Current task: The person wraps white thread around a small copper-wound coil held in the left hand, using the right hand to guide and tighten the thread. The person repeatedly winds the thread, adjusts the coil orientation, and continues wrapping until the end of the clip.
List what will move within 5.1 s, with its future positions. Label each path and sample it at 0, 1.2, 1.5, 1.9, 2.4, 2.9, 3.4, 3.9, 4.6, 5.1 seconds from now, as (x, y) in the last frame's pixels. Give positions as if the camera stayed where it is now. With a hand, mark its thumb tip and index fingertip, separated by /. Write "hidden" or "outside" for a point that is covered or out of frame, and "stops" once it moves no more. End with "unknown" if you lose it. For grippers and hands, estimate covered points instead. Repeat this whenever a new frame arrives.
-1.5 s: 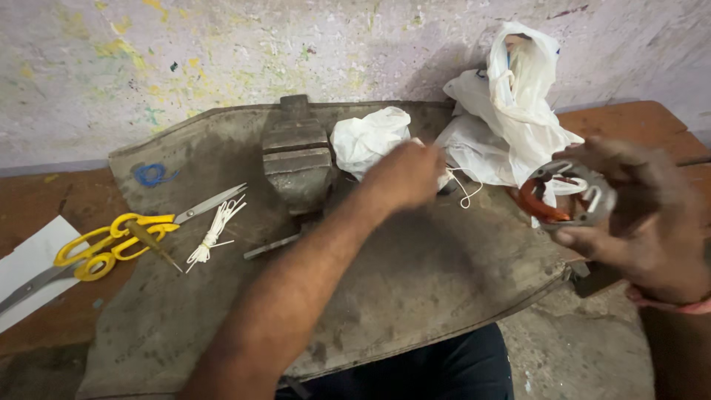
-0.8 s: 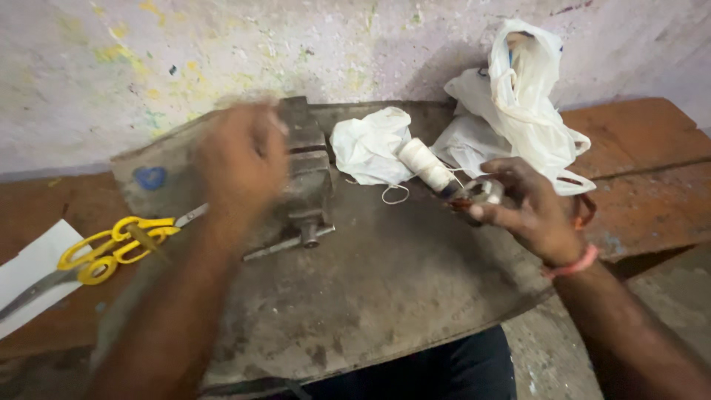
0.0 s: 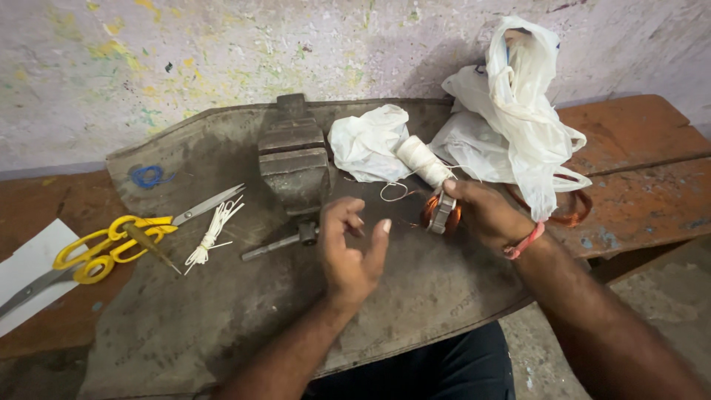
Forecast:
copper-wound metal stator coil: (442, 211) (432, 204) (436, 207) (457, 194) (460, 195) (470, 190) stops
strand of white thread: (394, 191) hidden hidden (398, 186) (417, 181) (406, 180) (427, 184) (408, 197) (416, 180) (442, 175)
left hand: (390, 222)/(360, 197) (436, 199)/(423, 135) (440, 194)/(423, 133) (392, 181)/(391, 172) (408, 181)/(406, 180) (394, 160)/(386, 141) (418, 178)/(417, 180) (397, 207)/(399, 198) (406, 190)/(403, 189) (432, 180)/(438, 171)
right hand: (449, 184)/(431, 194) (439, 234)/(457, 168) (425, 227)/(441, 172) (435, 216)/(469, 166) (437, 216)/(469, 167) (444, 210)/(479, 163) stops

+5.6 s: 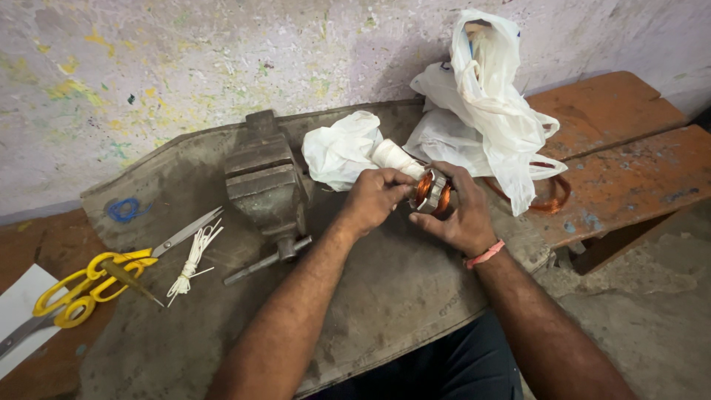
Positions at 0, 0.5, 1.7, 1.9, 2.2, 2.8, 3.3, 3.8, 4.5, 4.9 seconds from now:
copper-wound metal stator coil: (431, 193) (431, 195) (416, 202) (415, 204) (411, 203) (407, 198) (404, 196) (409, 198) stops
strand of white thread: (413, 184) hidden (394, 179) (395, 179) (394, 177) (407, 206) (417, 201) (428, 196) (436, 195) (428, 199)
left hand: (409, 190)/(415, 185) (413, 195)/(415, 189) (393, 212)/(409, 201) (392, 212)/(409, 201) (411, 216)/(410, 203) (409, 215)/(408, 198) stops
right hand: (412, 219)/(437, 165) (410, 221)/(436, 165) (404, 229)/(419, 172) (402, 231)/(414, 176) (402, 231)/(415, 172) (413, 210)/(416, 194) (408, 205)/(411, 198) (460, 167)/(459, 171) (494, 203)/(500, 184) (437, 210)/(436, 192)

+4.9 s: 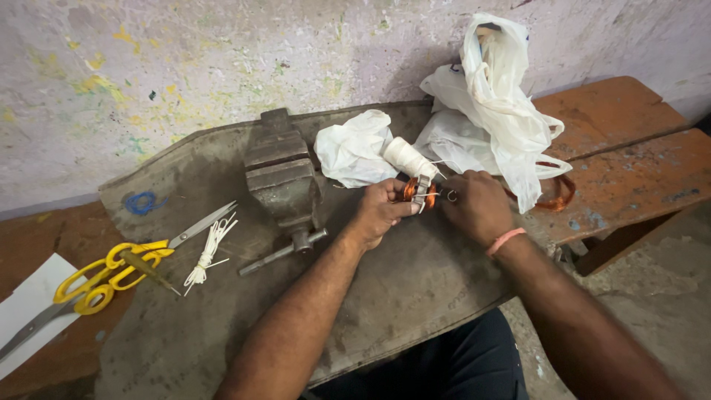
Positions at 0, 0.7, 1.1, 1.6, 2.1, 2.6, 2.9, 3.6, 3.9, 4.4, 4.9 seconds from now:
strand of white thread: (438, 194) (446, 190) (430, 191) (423, 195) (429, 201) (429, 202) (428, 203) (434, 202) (429, 204) (436, 199) (435, 193)
right hand: (446, 205)/(445, 188) (478, 184)/(483, 176) (431, 177)/(430, 173) (427, 172)/(414, 168) (433, 183)/(422, 181) (430, 186)/(423, 181) (432, 190)/(424, 179) (453, 200)/(440, 182) (440, 201)/(429, 194) (446, 203)/(445, 184) (432, 203)/(433, 191)

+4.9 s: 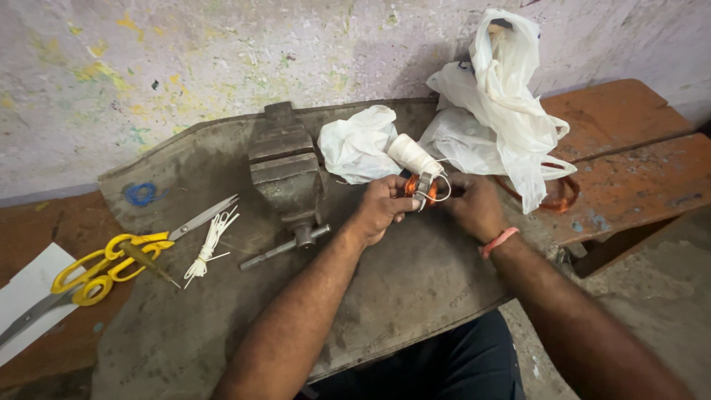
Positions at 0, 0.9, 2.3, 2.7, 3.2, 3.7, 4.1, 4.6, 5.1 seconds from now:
strand of white thread: (441, 192) (434, 199) (432, 195) (431, 195) (452, 204) (434, 188) (454, 198) (452, 192) (446, 185)
left hand: (417, 204)/(414, 189) (418, 205)/(415, 191) (415, 201)/(412, 189) (415, 203)/(413, 190) (417, 205)/(416, 193) (420, 202)/(412, 190) (408, 181)/(406, 170) (402, 151)/(406, 147) (419, 153)/(425, 159)
right hand: (437, 201)/(438, 190) (441, 192)/(438, 183) (428, 201)/(429, 191) (435, 203)/(437, 196) (474, 217)/(473, 217) (428, 175)/(428, 180) (422, 163)/(426, 170) (429, 157)/(426, 161) (439, 155)/(441, 163)

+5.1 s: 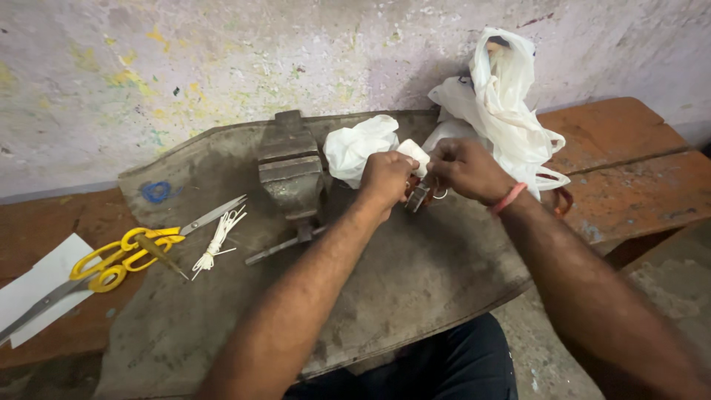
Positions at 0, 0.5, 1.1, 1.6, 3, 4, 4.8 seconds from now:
strand of white thread: (435, 192) (438, 192) (423, 180) (428, 187) (410, 195) (403, 191) (407, 186)
left hand: (412, 162)/(417, 168) (420, 171)/(420, 172) (419, 167)/(409, 180) (425, 177)/(415, 185) (385, 189)/(395, 191) (389, 181)/(394, 194) (395, 184)/(399, 198)
right hand: (429, 164)/(431, 172) (425, 160)/(434, 163) (423, 177)/(427, 156) (429, 183)/(421, 172) (421, 163)/(422, 169) (401, 139)/(406, 150) (420, 131)/(423, 142)

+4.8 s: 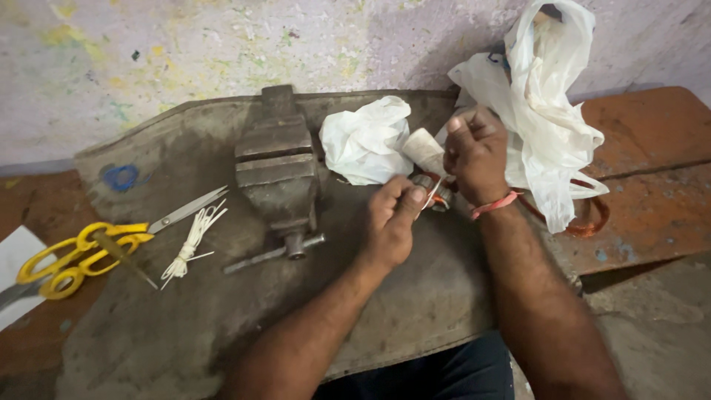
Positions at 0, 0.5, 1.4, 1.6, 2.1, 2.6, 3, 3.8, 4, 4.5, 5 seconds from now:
strand of white thread: (433, 191) (411, 226) (425, 216) (428, 221) (421, 225) (418, 220) (419, 223) (412, 219) (411, 215) (403, 221) (406, 220)
left hand: (419, 191)/(422, 206) (400, 197)/(399, 212) (419, 232)/(424, 213) (424, 232)/(426, 215) (423, 236)/(423, 219) (431, 239)/(427, 220) (430, 238)/(425, 219) (399, 215)/(406, 204) (398, 209)/(403, 198) (375, 213)/(385, 184) (402, 229)/(395, 219)
right hand: (453, 121)/(456, 136) (413, 169)/(419, 182) (436, 176)/(438, 187) (441, 174)/(441, 183) (432, 176)/(436, 188) (434, 174)/(436, 182) (430, 178)/(432, 189) stops

